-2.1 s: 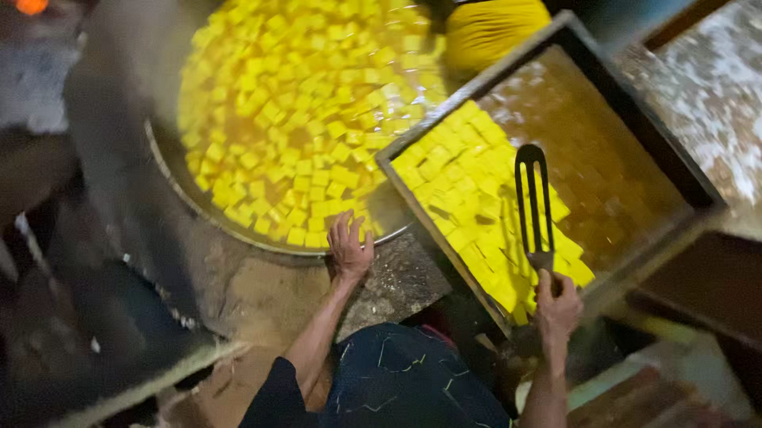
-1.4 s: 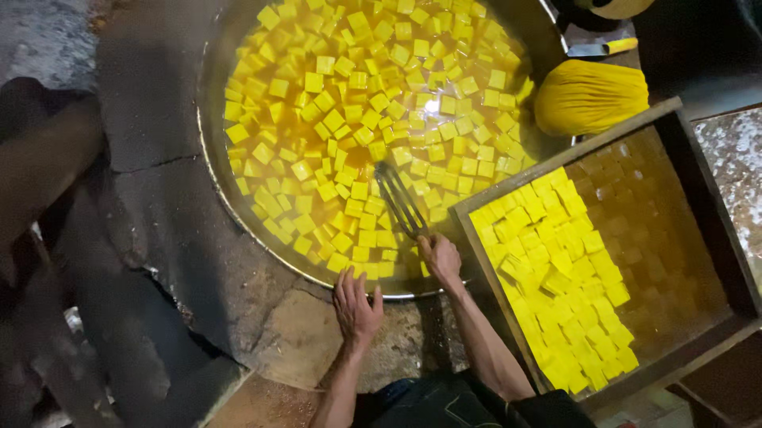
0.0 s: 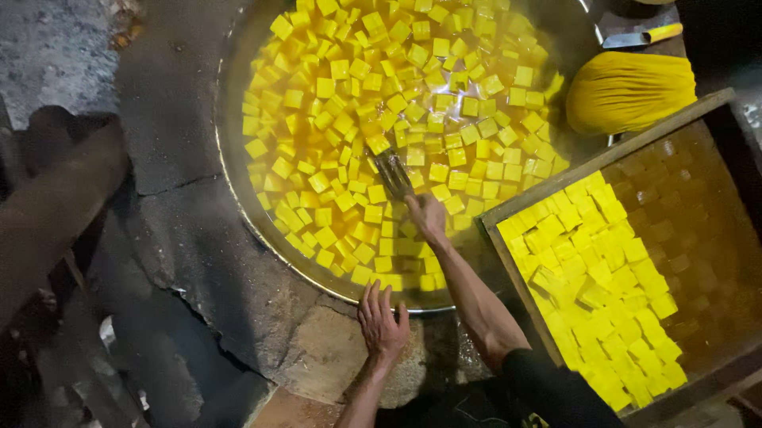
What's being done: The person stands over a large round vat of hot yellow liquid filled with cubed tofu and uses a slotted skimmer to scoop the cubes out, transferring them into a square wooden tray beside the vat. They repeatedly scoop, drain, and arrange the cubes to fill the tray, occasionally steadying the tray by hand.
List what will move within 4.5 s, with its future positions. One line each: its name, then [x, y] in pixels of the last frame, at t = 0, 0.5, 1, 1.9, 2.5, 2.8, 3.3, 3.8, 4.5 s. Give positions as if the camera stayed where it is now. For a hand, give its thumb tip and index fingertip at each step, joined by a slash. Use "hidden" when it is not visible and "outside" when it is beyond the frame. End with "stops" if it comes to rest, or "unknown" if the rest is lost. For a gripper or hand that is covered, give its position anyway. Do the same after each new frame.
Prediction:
black slotted skimmer: [392, 172] [421, 197] [435, 207] [418, 212] [384, 166] [502, 198] [717, 357] [669, 232] [687, 243]
row of yellow tofu cubes: hidden [421, 191] [432, 187] [410, 199] [373, 148] [486, 177] [727, 350] [659, 203] [631, 196]
left hand: [401, 304]/[387, 285] [405, 305]/[390, 288] [401, 307]/[387, 289] [399, 308]/[386, 291] [395, 302]/[380, 286] [387, 303]/[375, 291] [452, 305]/[444, 292] [545, 352]/[543, 336] [457, 331]/[447, 318]
right hand: [401, 192]/[407, 199] [443, 245]/[443, 251] [439, 230]/[442, 233] [431, 236]/[441, 235] [417, 218]/[418, 213] [539, 277]/[534, 268] outside/[730, 425] [673, 281]/[671, 274] [685, 303]/[687, 303]

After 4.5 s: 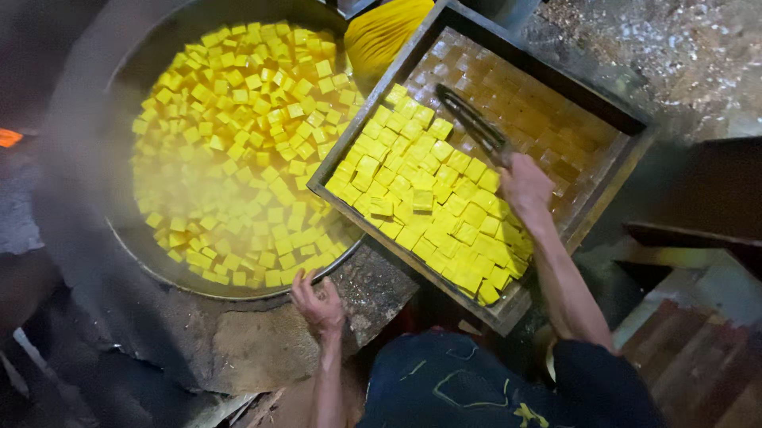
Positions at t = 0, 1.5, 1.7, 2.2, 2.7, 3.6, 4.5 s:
black slotted skimmer: [472, 124] [259, 178] [253, 168] [520, 219] [555, 209] [282, 205] [281, 207]
pair of yellow tofu cubes: hidden [259, 162] [252, 149] [508, 193] [519, 202] stops
left hand: [327, 277]/[313, 270] [312, 269]/[300, 263] [311, 268]/[296, 263] [311, 269]/[301, 262] [371, 257]/[365, 248] [300, 272]/[282, 264] [302, 274]/[290, 268]
right hand: [498, 169]/[507, 169] [272, 198]/[288, 202] [283, 200]/[291, 203] [564, 278]/[574, 274] [591, 264]/[608, 262] [305, 222]/[326, 223] [296, 223]/[315, 214]

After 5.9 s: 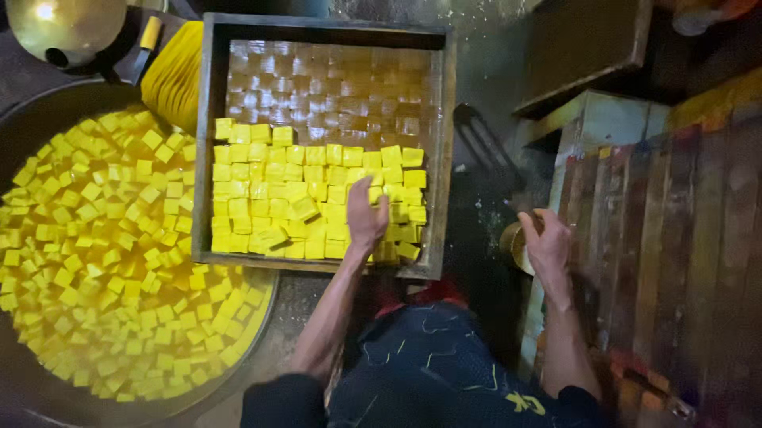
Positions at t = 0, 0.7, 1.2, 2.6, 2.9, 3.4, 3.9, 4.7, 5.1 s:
black slotted skimmer: [488, 155] [443, 146] [171, 282] [309, 193] [258, 196] [177, 282] [171, 279] [179, 289] [181, 290]
left hand: [385, 192]/[370, 173] [367, 223]/[361, 208] [237, 309]/[218, 308] [252, 309]/[242, 310] [242, 306]/[233, 307] [242, 309]/[234, 309] [251, 309]/[244, 309] stops
right hand: [523, 212]/[535, 209] [481, 196]/[489, 198] [209, 277]/[231, 276] [358, 216]/[369, 203] [311, 222]/[320, 209] [199, 286]/[218, 276] [199, 282]/[215, 271] [198, 287]/[215, 275] [197, 284]/[212, 269]

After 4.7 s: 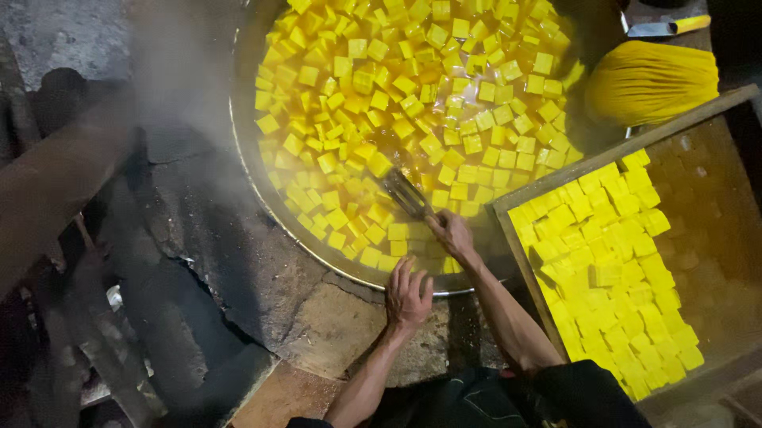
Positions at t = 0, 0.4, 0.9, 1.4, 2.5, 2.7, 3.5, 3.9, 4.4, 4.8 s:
black slotted skimmer: [401, 190] [400, 192] [405, 207] [431, 208] [449, 166] [543, 180] [685, 281] [671, 281] [514, 210] [400, 208]
row of yellow tofu cubes: [379, 164] [374, 168] [403, 198] [423, 186] [447, 137] [546, 161] [655, 257] hidden hidden hidden
left hand: [430, 280]/[423, 271] [429, 279]/[422, 270] [429, 282]/[422, 272] [429, 283]/[422, 273] [416, 282]/[410, 269] [417, 288]/[411, 275] [594, 290]/[599, 274] [681, 225]/[690, 212] [412, 249]/[393, 234] [414, 260]/[399, 240]
right hand: [420, 213]/[432, 216] [420, 210]/[434, 209] [440, 247]/[443, 248] [436, 226]/[439, 232] [457, 225]/[454, 221] [554, 263]/[549, 257] [680, 335]/[692, 335] [679, 342]/[689, 336] [540, 279]/[537, 275] [428, 235]/[436, 245]

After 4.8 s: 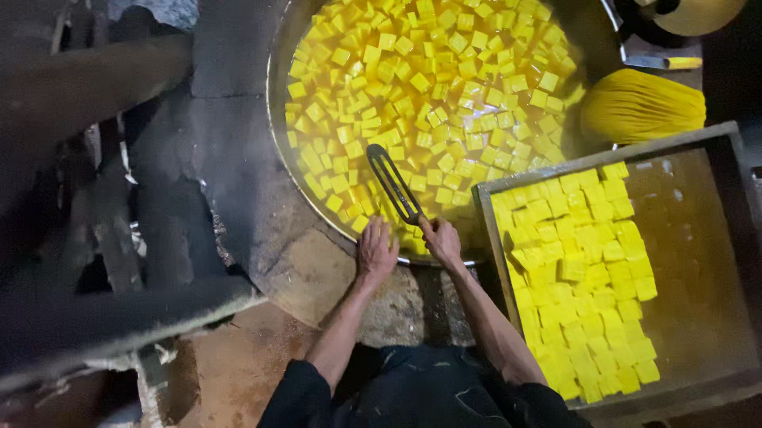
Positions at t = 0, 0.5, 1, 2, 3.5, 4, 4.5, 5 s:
black slotted skimmer: [395, 185] [388, 162] [446, 177] [422, 200] [412, 169] [389, 139] [551, 230] [660, 365]
yellow tofu cube: hidden hidden [434, 135] [586, 251] stops
row of yellow tofu cubes: hidden hidden hidden hidden [405, 152] [382, 122] [549, 206] [655, 339]
left hand: [399, 236]/[389, 215] [401, 247]/[395, 232] [394, 251]/[389, 237] [403, 239]/[385, 211] [400, 247]/[387, 226] [397, 245]/[384, 225] [384, 246]/[372, 227] [475, 284]/[472, 262]
right hand: [416, 213]/[422, 228] [394, 182]/[406, 189] [470, 245]/[476, 243] [442, 236]/[449, 244] [416, 185]/[429, 193] [401, 169]/[409, 177] [558, 307]/[558, 302] outside

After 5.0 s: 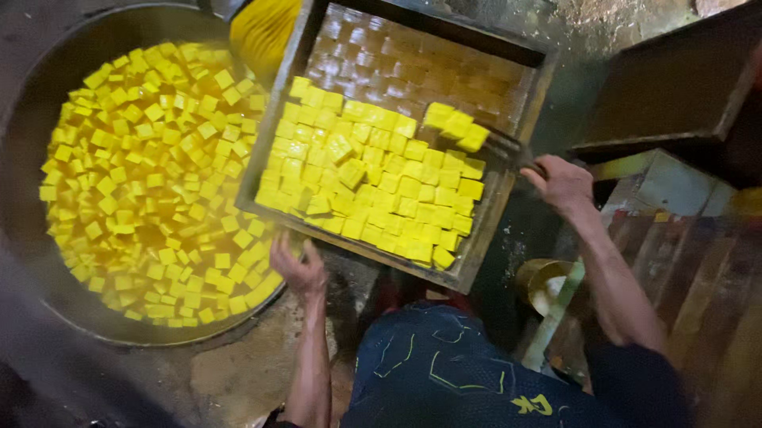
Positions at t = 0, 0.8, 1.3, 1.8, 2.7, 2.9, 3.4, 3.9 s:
black slotted skimmer: [479, 136] [549, 167] [238, 159] [205, 209] [178, 220] [159, 212] [291, 164] [527, 159]
row of yellow tofu cubes: [456, 125] [438, 131] hidden hidden hidden hidden hidden hidden
pair of yellow tofu cubes: hidden hidden hidden hidden [150, 210] [136, 204] [265, 151] [499, 140]
left hand: [308, 243]/[287, 234] [454, 161]/[448, 135] [239, 271]/[218, 270] [251, 277]/[228, 277] [259, 280]/[240, 280] [258, 282]/[240, 281] [254, 291]/[231, 290] [299, 224]/[284, 217]
right hand: [523, 174]/[536, 169] [563, 230]/[564, 230] [307, 205]/[311, 201] [234, 220]/[245, 211] [194, 231]/[213, 228] [191, 227]/[207, 226] [356, 198]/[364, 194] [571, 205]/[585, 201]

